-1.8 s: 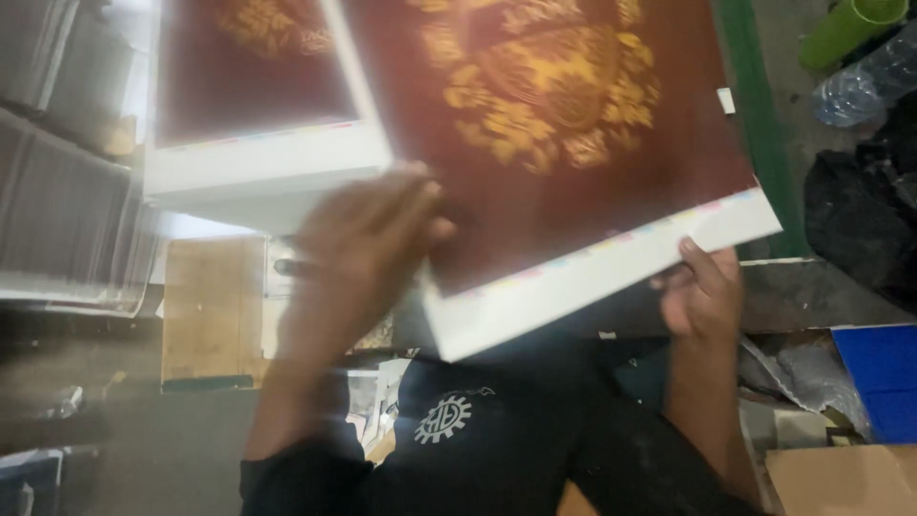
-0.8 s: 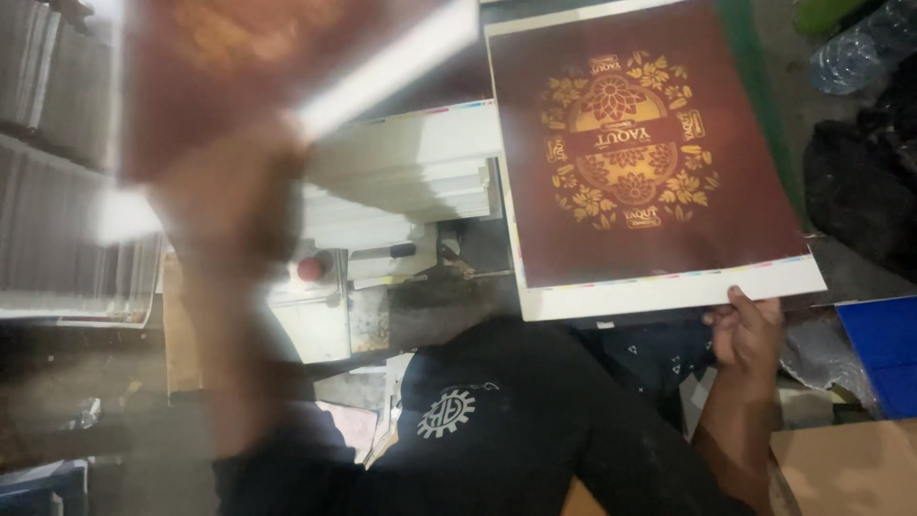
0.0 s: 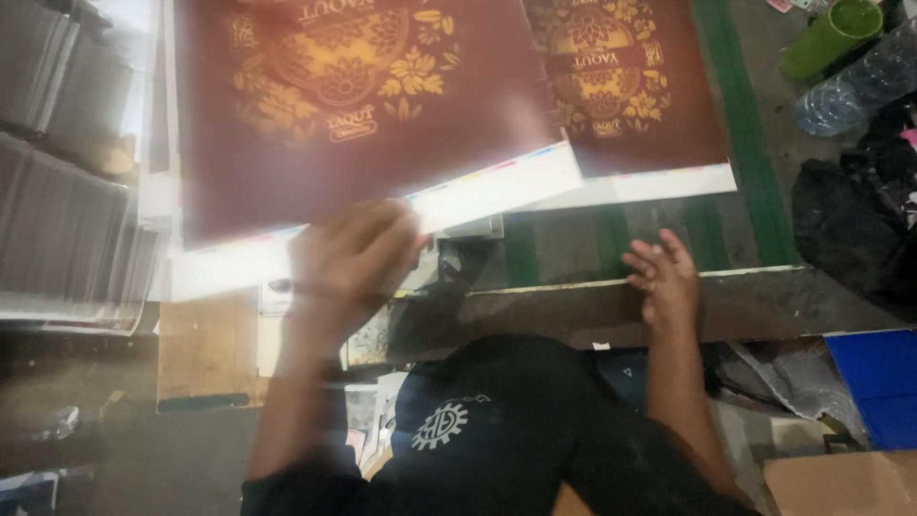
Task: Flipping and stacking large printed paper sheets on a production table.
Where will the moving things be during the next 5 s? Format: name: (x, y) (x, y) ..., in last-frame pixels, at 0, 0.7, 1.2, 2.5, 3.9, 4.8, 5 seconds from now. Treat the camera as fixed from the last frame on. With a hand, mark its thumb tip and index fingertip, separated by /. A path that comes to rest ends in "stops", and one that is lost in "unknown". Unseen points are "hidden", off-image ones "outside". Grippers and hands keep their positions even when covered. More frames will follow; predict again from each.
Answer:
maroon and gold printed sheet: (351, 93) (555, 129) (661, 154) (607, 49) hidden hidden hidden
maroon and gold printed sheet: hidden (261, 87) (322, 83) (307, 34) (656, 158) (634, 46) (634, 46)
maroon and gold printed sheet: hidden hidden hidden hidden (337, 90) (350, 67) (430, 77)
left hand: (420, 229)/(409, 225) (454, 235)/(437, 209) (370, 204)/(332, 169) (337, 133)/(328, 123) (364, 201)/(345, 174) (372, 201)/(371, 188) (495, 225)/(491, 203)
right hand: (655, 246)/(668, 232) (677, 244)/(680, 226) (743, 311)/(755, 294) (652, 240)/(657, 223) (740, 306)/(750, 295) (653, 219)/(662, 205) (611, 227)/(609, 197)

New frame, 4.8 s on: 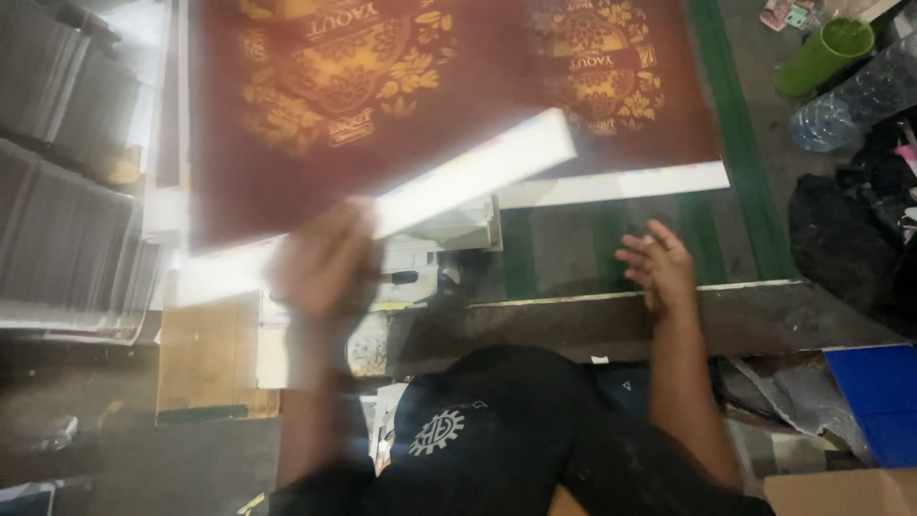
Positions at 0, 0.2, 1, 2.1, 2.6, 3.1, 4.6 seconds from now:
maroon and gold printed sheet: (351, 93) (428, 105) (600, 155) (612, 79) (612, 79) hidden hidden
maroon and gold printed sheet: hidden (211, 98) (211, 98) (298, 72) (292, 49) (521, 98) (608, 86)
maroon and gold printed sheet: hidden hidden hidden hidden (436, 95) (436, 95) (332, 88)
left hand: (370, 224)/(369, 212) (492, 247)/(487, 226) (404, 230)/(335, 169) (314, 189)/(317, 187) (290, 135)/(285, 150) (572, 333)/(563, 300) (333, 215)/(337, 199)
right hand: (650, 238)/(658, 223) (607, 247)/(604, 217) (729, 313)/(735, 303) (675, 234)/(689, 221) (648, 269)/(648, 249) (628, 236)/(624, 214) (665, 235)/(672, 227)

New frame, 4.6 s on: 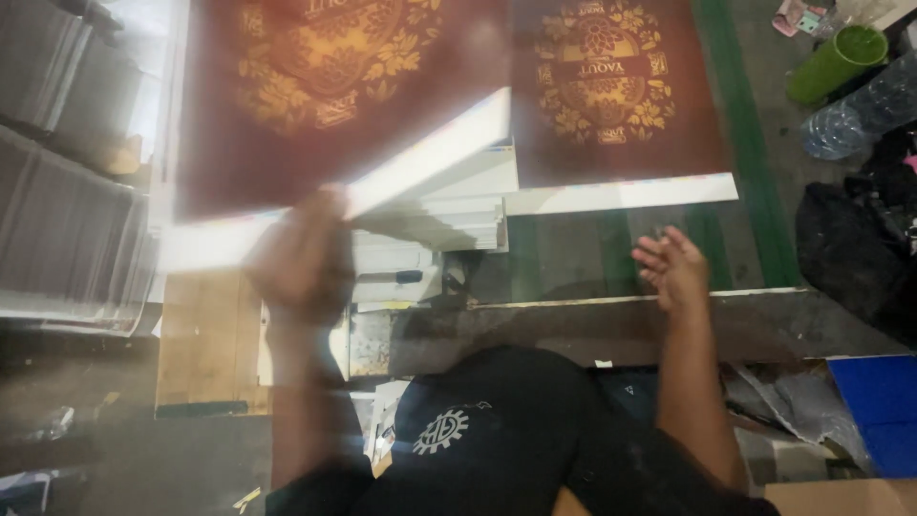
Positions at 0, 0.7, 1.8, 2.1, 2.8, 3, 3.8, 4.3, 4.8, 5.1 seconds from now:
maroon and gold printed sheet: (337, 86) (540, 122) (622, 143) (615, 102) hidden hidden hidden hidden hidden hidden
maroon and gold printed sheet: hidden (261, 96) (332, 88) (293, 58) (554, 93) (584, 128) (639, 173) (618, 116) (618, 116) hidden
maroon and gold printed sheet: hidden hidden hidden (301, 82) (301, 82) (301, 82) (332, 90) (304, 74) (465, 113) (490, 121)
left hand: (336, 212)/(340, 196) (462, 268)/(452, 242) (354, 204)/(326, 207) (294, 153)/(302, 138) (530, 295)/(525, 263) (395, 218)/(388, 202) (330, 173)/(320, 166) (327, 176)/(322, 167) (516, 259)/(527, 225) (484, 293)/(470, 253)
right hand: (668, 236)/(675, 229) (667, 248)/(670, 221) (707, 242)/(712, 232) (695, 209)/(694, 204) (636, 233)/(633, 202) (690, 256)/(698, 232) (724, 296)/(732, 282) (699, 252)/(716, 243) (592, 250)/(581, 207) (648, 229)/(642, 211)

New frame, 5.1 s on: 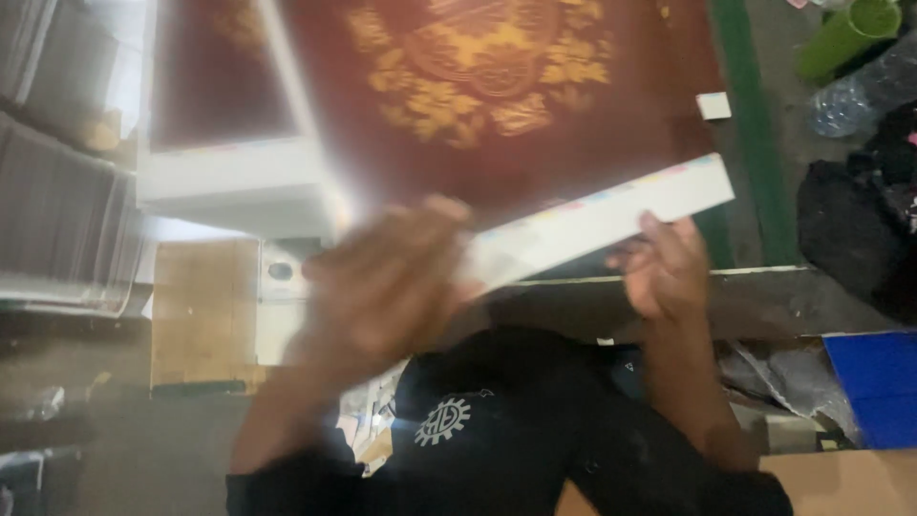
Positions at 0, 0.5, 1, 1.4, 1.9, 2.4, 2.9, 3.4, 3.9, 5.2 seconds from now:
maroon and gold printed sheet: (502, 100) (624, 140) (655, 165) (624, 108) (652, 74) hidden hidden hidden hidden hidden
maroon and gold printed sheet: (215, 72) (215, 72) (319, 83) (311, 57) (370, 65) (498, 92) (644, 133) (641, 168) (618, 88) hidden
maroon and gold printed sheet: hidden hidden hidden hidden hidden (215, 78) (215, 78) (303, 54) (320, 51) (594, 119)
left hand: (480, 284)/(465, 243) (363, 198)/(329, 134) (332, 159)/(304, 163) (318, 140)/(314, 134) (401, 177)/(393, 165) (499, 286)/(482, 250) (354, 200)/(319, 122) (299, 131)/(289, 132) (314, 142)/(313, 131) (367, 191)/(327, 120)
right hand: (643, 217)/(637, 198) (740, 292)/(747, 272) (749, 308)/(771, 285) (694, 219)/(707, 205) (652, 235)/(654, 219) (638, 235)/(638, 201) (730, 293)/(737, 278) (728, 302)/(752, 278) (681, 199)/(694, 185) (711, 277)/(723, 248)

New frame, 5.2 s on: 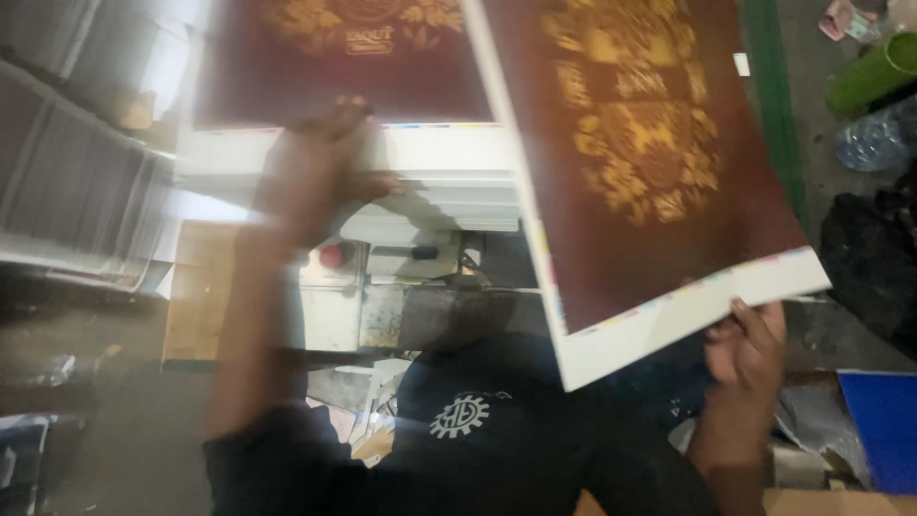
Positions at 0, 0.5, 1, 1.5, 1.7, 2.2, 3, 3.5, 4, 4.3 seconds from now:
maroon and gold printed sheet: (638, 136) (690, 187) (673, 116) (766, 59) (766, 59) hidden hidden hidden hidden hidden
maroon and gold printed sheet: (344, 60) (385, 58) (390, 62) (433, 56) (529, 83) (638, 125) (669, 152) (663, 84) (663, 84) hidden
maroon and gold printed sheet: hidden hidden hidden hidden (268, 43) (268, 43) (366, 50) (380, 50) (530, 86) (591, 110)
left hand: (398, 186)/(367, 113) (366, 138)/(345, 134) (340, 200)/(374, 166) (436, 200)/(436, 186) (531, 243)/(539, 215) (419, 169)/(418, 140) (357, 128)/(347, 129) (357, 162)/(362, 144) (558, 282)/(561, 249) (429, 189)/(419, 166)
right hand: (731, 303)/(746, 275) (762, 345)/(779, 328) (710, 228)/(728, 212) (666, 231)/(676, 216) (626, 248)/(622, 219) (725, 277)/(733, 252) (719, 283)/(731, 268) (695, 252)/(707, 242) (649, 235)/(633, 212) (710, 258)/(718, 237)

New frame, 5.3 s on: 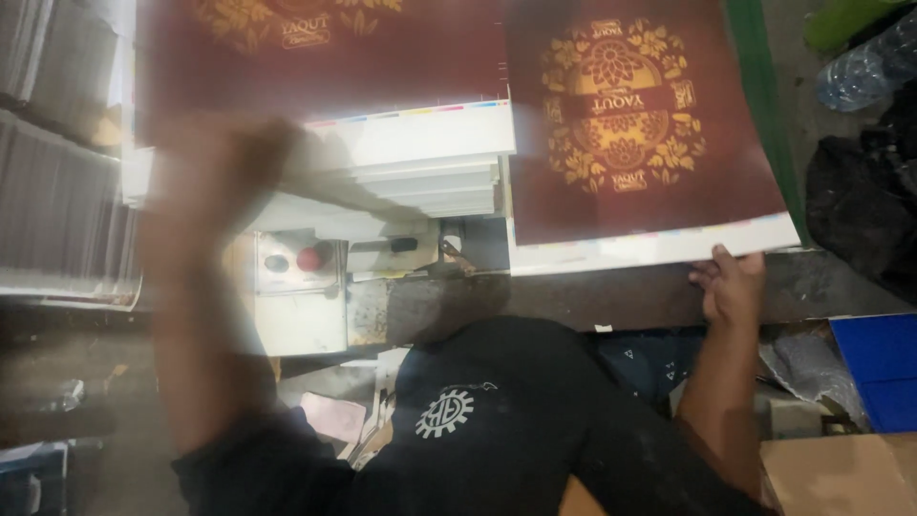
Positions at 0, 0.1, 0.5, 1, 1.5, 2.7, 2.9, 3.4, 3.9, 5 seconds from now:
maroon and gold printed sheet: (630, 122) (627, 108) (608, 46) (608, 46) (608, 46) hidden hidden hidden hidden hidden
maroon and gold printed sheet: (315, 57) (313, 54) (308, 48) (300, 31) (372, 33) (620, 96) (612, 52) outside hidden hidden
maroon and gold printed sheet: hidden hidden hidden hidden hidden (325, 64) (323, 40) (372, 5) (629, 7) (624, 77)
left hand: (255, 151)/(243, 145) (313, 145)/(305, 114) (332, 184)/(297, 114) (277, 95)/(284, 109) (340, 155)/(333, 167) (312, 203)/(330, 176) (319, 204)/(331, 177) (412, 200)/(412, 161) (457, 210)/(432, 185) (366, 191)/(327, 125)
right hand: (716, 245)/(729, 227) (713, 223)/(725, 206) (694, 219)/(713, 205) (648, 232)/(647, 213) (652, 194)/(649, 160) (679, 209)/(683, 198) (666, 155)/(669, 149) (612, 212)/(606, 191) (700, 198)/(704, 185) (689, 177)/(689, 174)

